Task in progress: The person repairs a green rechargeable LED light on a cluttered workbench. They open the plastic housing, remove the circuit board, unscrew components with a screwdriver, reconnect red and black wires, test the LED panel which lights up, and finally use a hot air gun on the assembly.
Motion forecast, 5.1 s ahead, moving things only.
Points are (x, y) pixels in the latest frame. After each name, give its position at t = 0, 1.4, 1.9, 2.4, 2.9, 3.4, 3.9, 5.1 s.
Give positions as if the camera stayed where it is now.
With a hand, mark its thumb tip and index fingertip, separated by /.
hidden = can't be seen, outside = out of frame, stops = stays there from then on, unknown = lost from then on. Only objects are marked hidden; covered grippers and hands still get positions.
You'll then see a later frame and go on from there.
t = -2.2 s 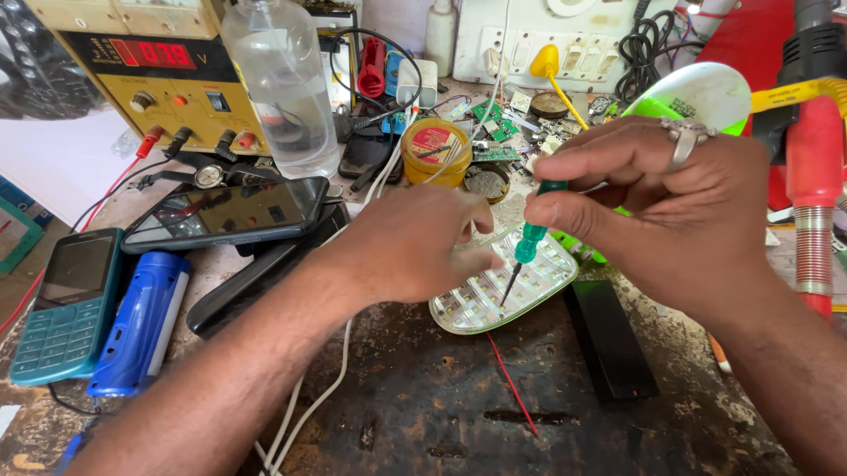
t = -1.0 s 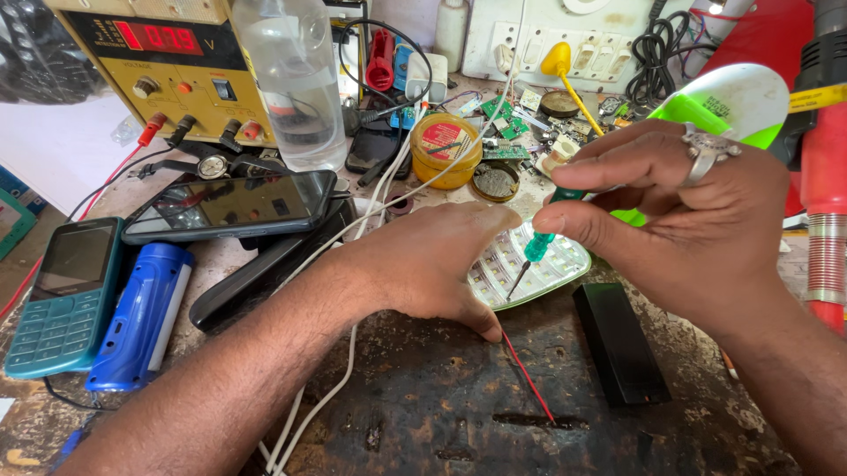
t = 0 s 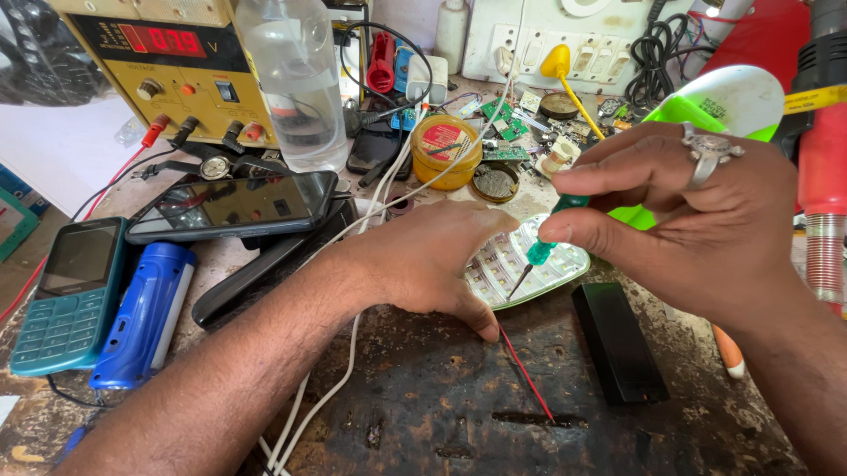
green-handled screwdriver: (539, 253) (540, 251) (537, 246) (544, 263) (537, 259) (535, 250) (541, 248) (541, 201)
green and white folding LED lamp: (633, 217) (627, 221) (664, 141) (615, 237) (599, 239) (664, 161) (653, 154) (589, 233)
left hand: (487, 339)/(509, 220) (489, 335)/(508, 251) (486, 332)/(498, 237) (497, 338)/(496, 298) (492, 317)/(497, 304) (500, 314)/(500, 299) (505, 314)/(502, 301) (484, 276)/(462, 245)
right hand: (554, 227)/(571, 193) (555, 229)/(569, 197) (562, 215)/(548, 181) (577, 249)/(557, 206) (562, 263)/(541, 215) (574, 247)/(549, 191) (577, 231)/(550, 186) (575, 185)/(579, 139)

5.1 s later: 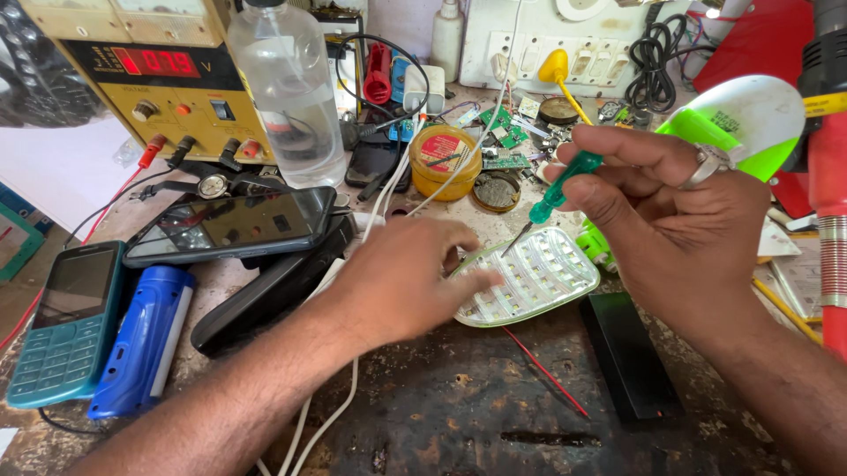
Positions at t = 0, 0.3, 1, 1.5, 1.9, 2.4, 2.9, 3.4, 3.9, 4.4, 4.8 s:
green-handled screwdriver: (544, 209) (529, 214) (514, 224) (513, 220) (516, 225) (521, 233) (517, 223) (517, 221) (563, 199) (545, 223) (523, 272)
green and white folding LED lamp: (594, 239) (589, 247) (600, 210) (602, 210) (685, 134) (603, 215) (688, 154) (692, 160) (611, 230) (598, 248) (684, 145)
silver LED reflector cover: (525, 278) (537, 286) (540, 287) (540, 287) (538, 287) (537, 290) (535, 290) (534, 289) (536, 289) (532, 287) (536, 295)
left hand: (488, 285)/(465, 254) (513, 320)/(483, 269) (514, 322)/(481, 276) (501, 301)/(479, 281) (480, 274)/(492, 268) (489, 281)/(492, 269) (493, 278)/(489, 267) (494, 281)/(488, 267) (496, 274)/(487, 268) (463, 246)/(457, 246) (488, 291)/(477, 264)
right hand: (578, 192)/(580, 145) (559, 197)/(559, 147) (529, 185)/(520, 155) (540, 198)/(526, 161) (535, 196)/(518, 151) (531, 205)/(518, 164) (542, 201)/(525, 158) (547, 209)/(529, 159) (609, 145)/(609, 81) (563, 176)/(555, 144) (551, 235)/(560, 192)

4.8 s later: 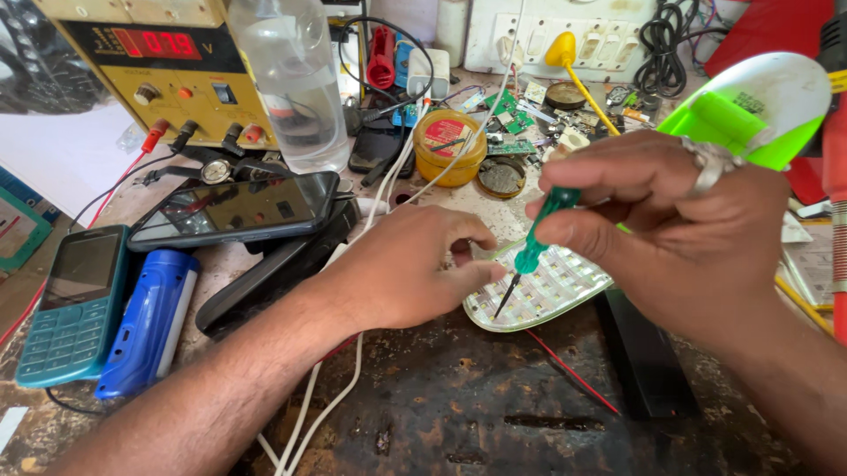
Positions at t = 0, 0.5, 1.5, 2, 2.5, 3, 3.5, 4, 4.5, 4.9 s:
green-handled screwdriver: (528, 258) (502, 261) (494, 258) (501, 256) (498, 274) (497, 264) (503, 263) (509, 265) (512, 258) (518, 255)
green and white folding LED lamp: (695, 128) (603, 237) (681, 158) (677, 147) (685, 153) (657, 164) (668, 152) (681, 155) (675, 155) (671, 147)
left hand: (492, 278)/(481, 252) (503, 292)/(502, 264) (510, 288)/(496, 277) (467, 295)/(483, 288) (480, 320)/(487, 300) (474, 317)/(479, 300) (480, 322)/(480, 299) (473, 319)/(471, 301) (483, 320)/(479, 297) (490, 322)/(478, 298)
right hand: (556, 221)/(567, 177) (529, 236)/(546, 194) (513, 231)/(503, 188) (544, 221)/(518, 189) (513, 243)/(495, 202) (534, 250)/(502, 200) (543, 243)/(514, 193) (539, 257)/(510, 214) (563, 252)/(526, 205) (548, 237)/(526, 187)

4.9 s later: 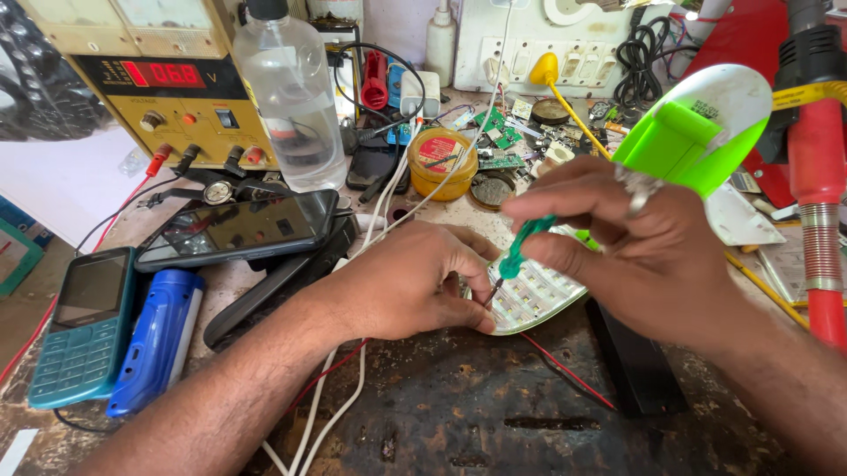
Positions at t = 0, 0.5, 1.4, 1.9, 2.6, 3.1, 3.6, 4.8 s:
green-handled screwdriver: (511, 263) (595, 218) (666, 281) (678, 349) stops
green and white folding LED lamp: (648, 159) (614, 235) (623, 202) (636, 172) (638, 171) (626, 182) (619, 208) (619, 208)
silver LED reflector cover: (529, 287) (531, 278) (531, 276) (528, 271) (528, 274) (531, 262) (519, 205) (526, 200)
left hand: (487, 330)/(475, 307) (466, 247)/(458, 243) (544, 347)/(489, 245) (522, 324)/(486, 205) (520, 333)/(484, 206) (520, 304)/(482, 212) (492, 234)/(486, 219) (477, 220)/(478, 156)
right hand: (539, 246)/(517, 199) (585, 186)/(580, 137) (648, 301)/(644, 261) (565, 300)/(505, 205) (578, 296)/(529, 220) (600, 244)/(605, 225) (616, 235)/(619, 212) (609, 231)/(604, 184)

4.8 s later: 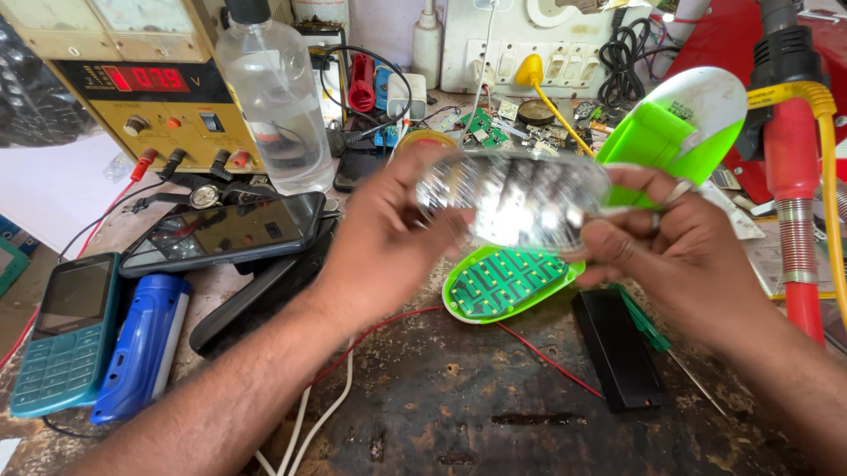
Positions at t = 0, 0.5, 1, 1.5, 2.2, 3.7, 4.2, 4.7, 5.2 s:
silver LED reflector cover: (512, 200) (463, 208) (466, 214) (483, 212) stops
red test lead wire: (548, 360) (548, 360) (548, 360) (517, 351) (359, 187) (384, 176) (354, 262) (368, 267) (382, 289)
black test lead wire: hidden hidden hidden hidden hidden outside (711, 338) (673, 333) (685, 355)
left hand: (465, 220)/(464, 157) (465, 230)/(450, 171) (473, 264)/(428, 180) (499, 251)/(472, 260) (484, 193)/(497, 197) (458, 202)/(464, 199) (524, 220)/(513, 217) (525, 230)/(527, 225) (570, 259)/(571, 256)
right hand: (594, 229)/(590, 182) (622, 220)/(618, 206) (572, 281)/(571, 269) (572, 375)/(564, 359) (539, 437)/(535, 398) (623, 404)/(623, 381) (640, 228)/(639, 206) (613, 220)/(599, 203) (594, 259)/(585, 241)

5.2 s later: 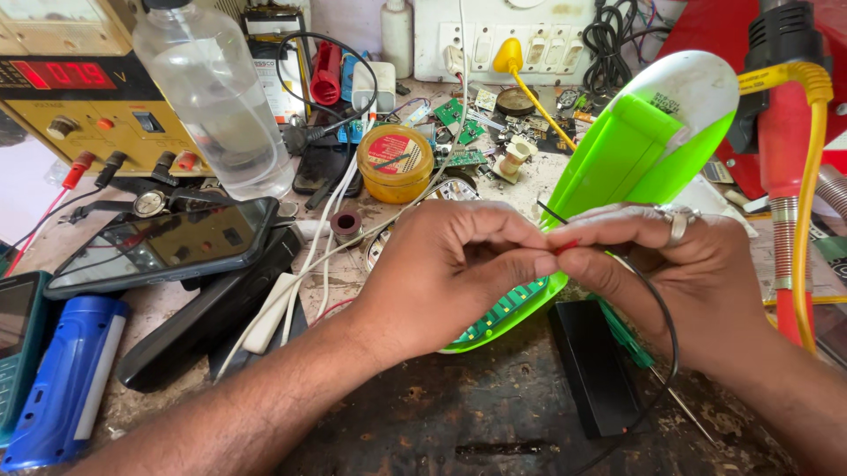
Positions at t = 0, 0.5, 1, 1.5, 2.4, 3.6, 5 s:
green and white folding LED lamp: (589, 192) (589, 192) (589, 192) (584, 207) (578, 206) (582, 202) (585, 198)
red test lead wire: (337, 307) (509, 354) (501, 335) (485, 358) (490, 368) stops
black test lead wire: (672, 364) (614, 301) (420, 401) (430, 409) (432, 419) (449, 409) (457, 409)
left hand: (549, 264)/(551, 260) (509, 192)/(525, 183) (479, 235)/(490, 215) (494, 238)/(498, 240) (487, 252)/(498, 248) (524, 289)/(511, 242) (527, 298)/(513, 246)
right hand: (578, 260)/(568, 241) (579, 321)/(569, 283) (596, 265)/(570, 246) (591, 295)/(571, 275) (575, 292)/(569, 272) (563, 283)/(557, 261) (565, 281)/(553, 257)

